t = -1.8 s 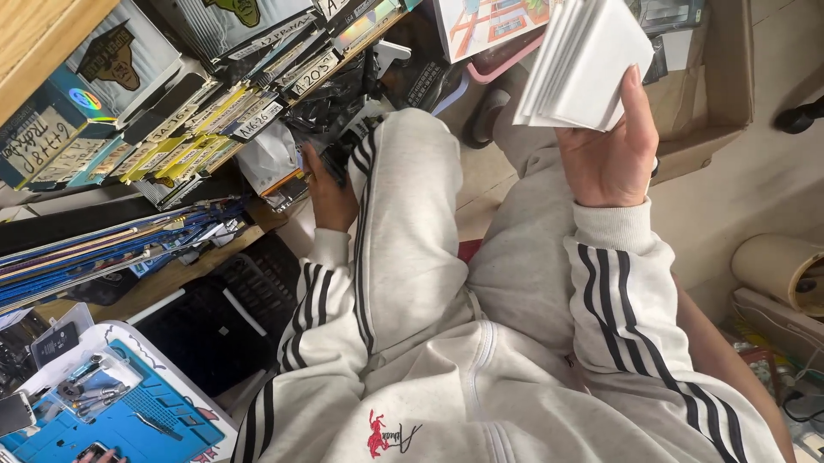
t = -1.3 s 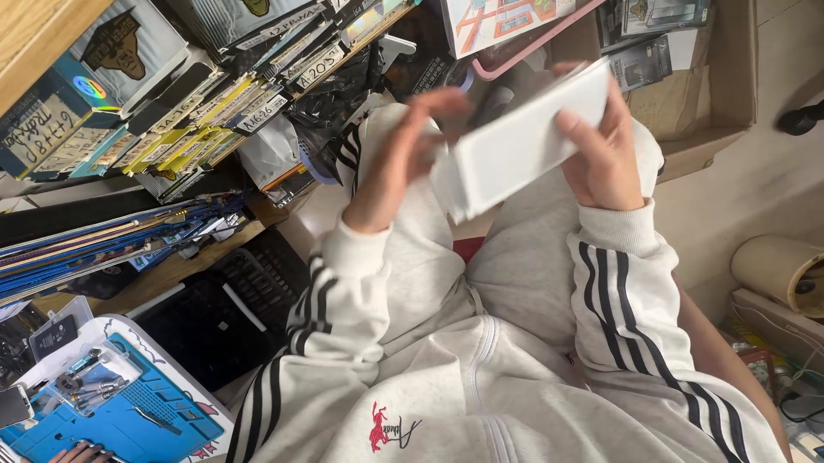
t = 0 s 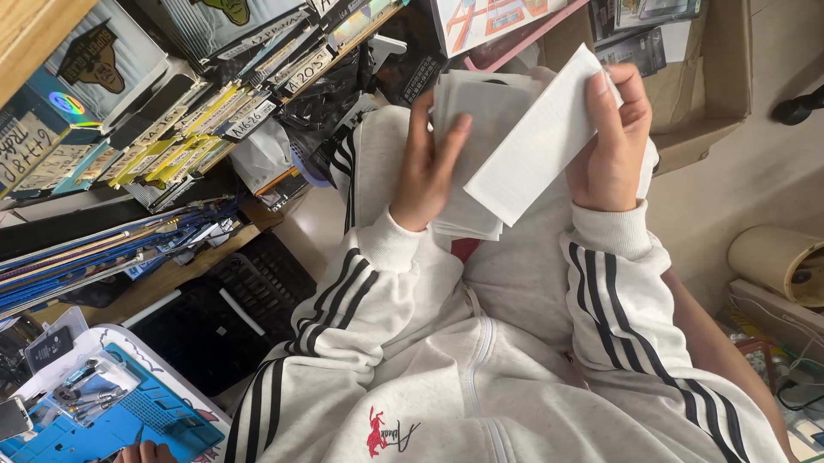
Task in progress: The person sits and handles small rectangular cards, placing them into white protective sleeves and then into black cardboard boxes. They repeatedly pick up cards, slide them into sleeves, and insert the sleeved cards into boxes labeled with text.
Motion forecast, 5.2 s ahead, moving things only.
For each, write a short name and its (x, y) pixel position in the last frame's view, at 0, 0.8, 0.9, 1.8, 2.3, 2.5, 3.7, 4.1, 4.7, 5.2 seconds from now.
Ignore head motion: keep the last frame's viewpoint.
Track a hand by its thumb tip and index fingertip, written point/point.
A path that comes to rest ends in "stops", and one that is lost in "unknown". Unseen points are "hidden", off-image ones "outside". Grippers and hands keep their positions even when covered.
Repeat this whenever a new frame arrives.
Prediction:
stack of white sleeves: (471, 148) (478, 197) (477, 197) (481, 215) (485, 220) (482, 217) (481, 211) (481, 209) (485, 217) (481, 209)
white protective sleeve: (541, 136) (526, 170) (529, 170) (506, 138) (500, 148) (486, 140) (482, 134) (483, 129) (496, 140) (477, 119)
black screen protector with gold gorilla logo: hidden (570, 100) (582, 100) (590, 100) (552, 102) (543, 91) (533, 75) (519, 77) (547, 96) (526, 71)
left hand: (461, 120)/(453, 87) (521, 187)/(490, 189) (520, 186)/(491, 187) (494, 146)/(494, 167) (502, 157)/(464, 180) (494, 149)/(491, 161) (485, 139)/(491, 142) (481, 136)/(489, 142) (499, 156)/(478, 175) (480, 137)/(490, 136)
right hand: (595, 80)/(592, 88) (607, 73)/(599, 113) (625, 70)/(607, 102) (650, 64)/(637, 29) (593, 72)/(643, 13) (549, 108)/(536, 60) (548, 111)/(517, 87) (536, 115)/(528, 71) (588, 77)/(630, 5) (505, 146)/(479, 115)

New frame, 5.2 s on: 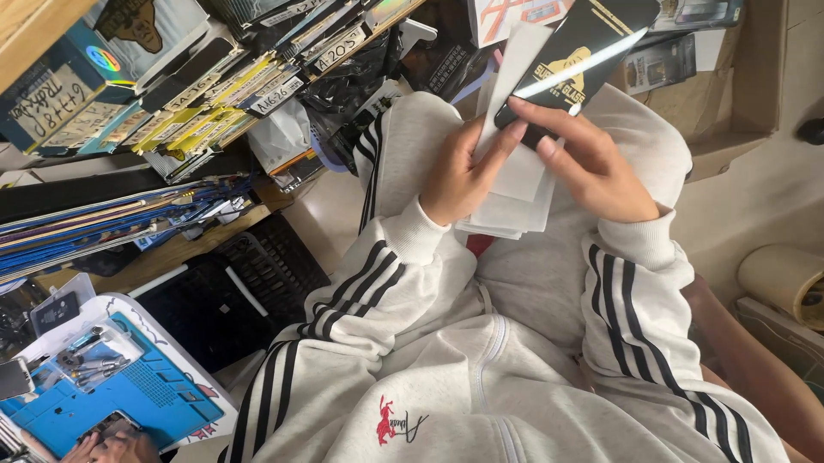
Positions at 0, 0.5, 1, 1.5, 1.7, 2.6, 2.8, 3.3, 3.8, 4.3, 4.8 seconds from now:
stack of white sleeves: (512, 206) (513, 210) (512, 214) (512, 212) (512, 216) (511, 204) (511, 205) (511, 213) (509, 161) (515, 158) (502, 149)
white protective sleeve: (518, 113) (523, 122) (528, 127) (525, 124) (532, 132) (518, 117) (518, 118) (527, 125) (524, 173) (535, 184) (528, 186)
black screen protector with gold gorilla logo: (574, 67) (584, 79) (589, 92) (591, 83) (594, 94) (574, 66) (573, 67) (600, 83) (624, 83) (666, 70) (625, 77)
left hand: (520, 132)/(528, 132) (527, 141)/(516, 157) (535, 150)/(511, 169) (530, 144)/(525, 153) (541, 152)/(526, 166) (522, 132)/(512, 146) (521, 131)/(530, 122) (546, 158)/(544, 139) (527, 139)/(535, 140) (545, 154)/(535, 169) (544, 153)/(533, 168)
right hand: (543, 144)/(518, 109) (605, 100)/(609, 42) (646, 86)/(657, 24) (602, 102)/(570, 79) (649, 73)/(690, 11) (589, 108)/(575, 60) (576, 118)/(544, 100) (603, 93)/(594, 77) (633, 82)/(656, 108) (659, 82)/(685, 38) (616, 94)/(617, 86)

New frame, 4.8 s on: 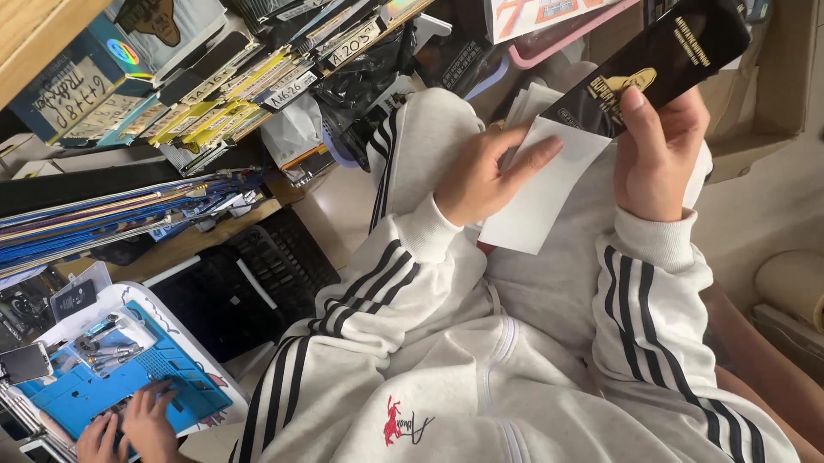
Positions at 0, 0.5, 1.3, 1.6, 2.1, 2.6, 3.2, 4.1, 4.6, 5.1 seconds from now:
stack of white sleeves: (515, 148) (518, 149) (521, 146) (517, 146) (524, 154) (526, 150) (529, 176) (552, 164) (556, 164) (559, 163)
white protective sleeve: (541, 185) (543, 189) (543, 191) (542, 188) (539, 181) (535, 178) (598, 131) (750, 142) (735, 137) (689, 61)
black screen protector with gold gorilla logo: (644, 75) (629, 92) (593, 113) (583, 116) (567, 119) hidden hidden hidden hidden hidden
left hand: (558, 152)/(546, 167) (559, 157)/(557, 165) (561, 161)/(528, 179) (557, 154)/(550, 168) (548, 138)/(559, 147) (544, 136)/(558, 135) (558, 145)/(564, 141) (554, 131)/(568, 151) (558, 133)/(570, 153) (559, 138)/(577, 149)
right hand: (634, 92)/(635, 84) (616, 106)/(616, 97) (652, 84)/(695, 23) (653, 86)/(647, 63) (606, 99)/(578, 117) (561, 127)/(579, 126) (612, 95)/(629, 84) (728, 152)/(726, 152) (719, 150)/(720, 150) (653, 142)/(666, 128)

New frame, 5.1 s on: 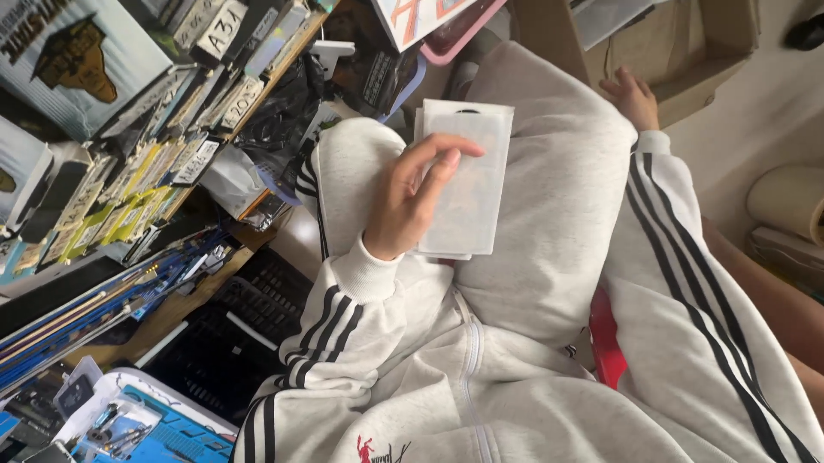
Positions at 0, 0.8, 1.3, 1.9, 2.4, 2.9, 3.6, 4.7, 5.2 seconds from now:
stack of white sleeves: (461, 179) (438, 188) (429, 192) (419, 195) (429, 203) (429, 205) (428, 212) (431, 224) (433, 228)
white protective sleeve: (463, 176) (465, 183) (474, 162) (471, 169) (477, 186) (470, 182) (452, 171) (437, 163) (440, 175)
black screen protector with gold warrior design: hidden hidden hidden hidden (531, 103) (543, 83) (554, 82) (483, 79) (494, 90)
left hand: (451, 156)/(477, 158) (450, 168)/(443, 116) (463, 183)/(447, 137) (465, 189)/(460, 160) (473, 200)/(467, 187) (460, 187)/(460, 186) (440, 167)/(431, 191) (430, 157)/(452, 135) (440, 168)/(458, 154)
right hand: (598, 94)/(608, 75) (486, 113)/(488, 103) (505, 99)/(507, 92) (504, 100)/(508, 101) (560, 73)/(557, 100) (570, 70)/(549, 47) (612, 63)/(603, 21) (493, 132)/(456, 112) (509, 116)/(493, 52)

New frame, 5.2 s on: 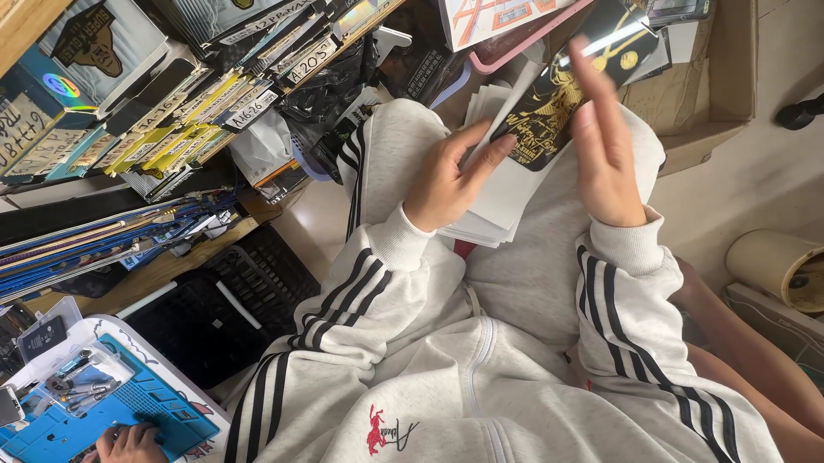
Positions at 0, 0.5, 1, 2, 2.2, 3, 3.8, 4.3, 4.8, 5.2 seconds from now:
white protective sleeve: (505, 154) (507, 157) (503, 145) (498, 139) (498, 139) (503, 150) (509, 158) (500, 145) stops
black screen protector with gold warrior design: (574, 85) (579, 91) (569, 78) (554, 62) (548, 59) (577, 83) (577, 97) (570, 76) (572, 76) (575, 84)
left hand: (511, 145)/(522, 140) (514, 149)/(526, 144) (507, 138)/(521, 121) (496, 130)/(512, 118) (492, 125)/(508, 118) (511, 145)/(523, 136) (517, 154)/(525, 153) (496, 129)/(499, 152) (497, 128)/(507, 145) (504, 133)/(523, 128)
right hand: (584, 109)/(578, 53) (591, 104)/(558, 79) (560, 122)/(538, 81) (569, 117)/(529, 105) (555, 129)/(509, 142) (565, 118)/(561, 62) (623, 92)/(649, 22) (561, 127)/(513, 134) (580, 118)/(523, 148) (624, 86)/(662, 17)

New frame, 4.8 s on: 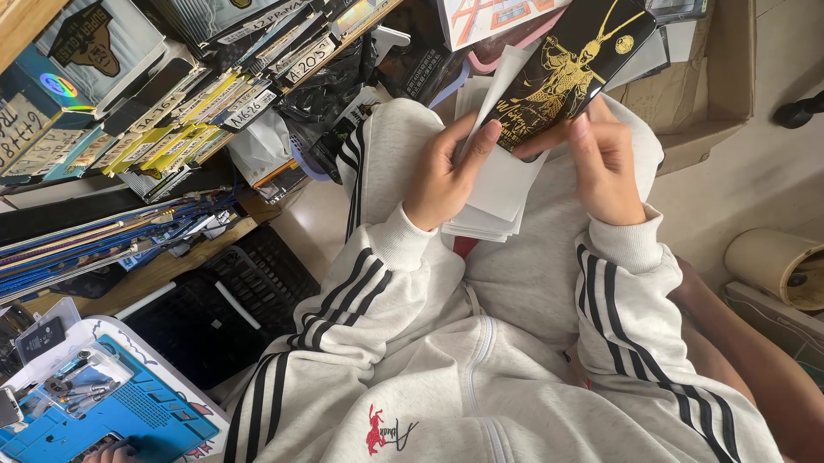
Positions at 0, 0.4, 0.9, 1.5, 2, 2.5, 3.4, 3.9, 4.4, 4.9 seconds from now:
stack of white sleeves: (489, 202) (490, 201) (490, 203) (490, 201) (490, 202) (488, 203) (485, 173) (484, 170) (485, 165) (497, 165)
white protective sleeve: (500, 144) (501, 144) (503, 148) (503, 146) (503, 148) (506, 156) (518, 173) (515, 172) (518, 171) (595, 94)
black screen protector with gold warrior design: (569, 75) (573, 82) (578, 85) (575, 79) (581, 84) (574, 106) (659, 68) (595, 80) hidden hidden
left hand: (495, 127)/(505, 144) (502, 132)/(521, 127) (506, 137)/(513, 140) (509, 128)/(523, 128) (513, 142)/(507, 156) (514, 140)/(513, 157) (516, 145)/(480, 169) (520, 144)/(480, 169) (508, 134)/(495, 163) (502, 132)/(514, 141)
right hand: (577, 116)/(521, 146) (622, 84)/(659, 15) (575, 104)/(540, 88) (532, 141)/(506, 115) (616, 76)/(677, 33) (580, 103)/(578, 89) (668, 80)/(695, 40) (587, 88)/(660, 25) (538, 130)/(554, 108) (596, 104)/(613, 82)

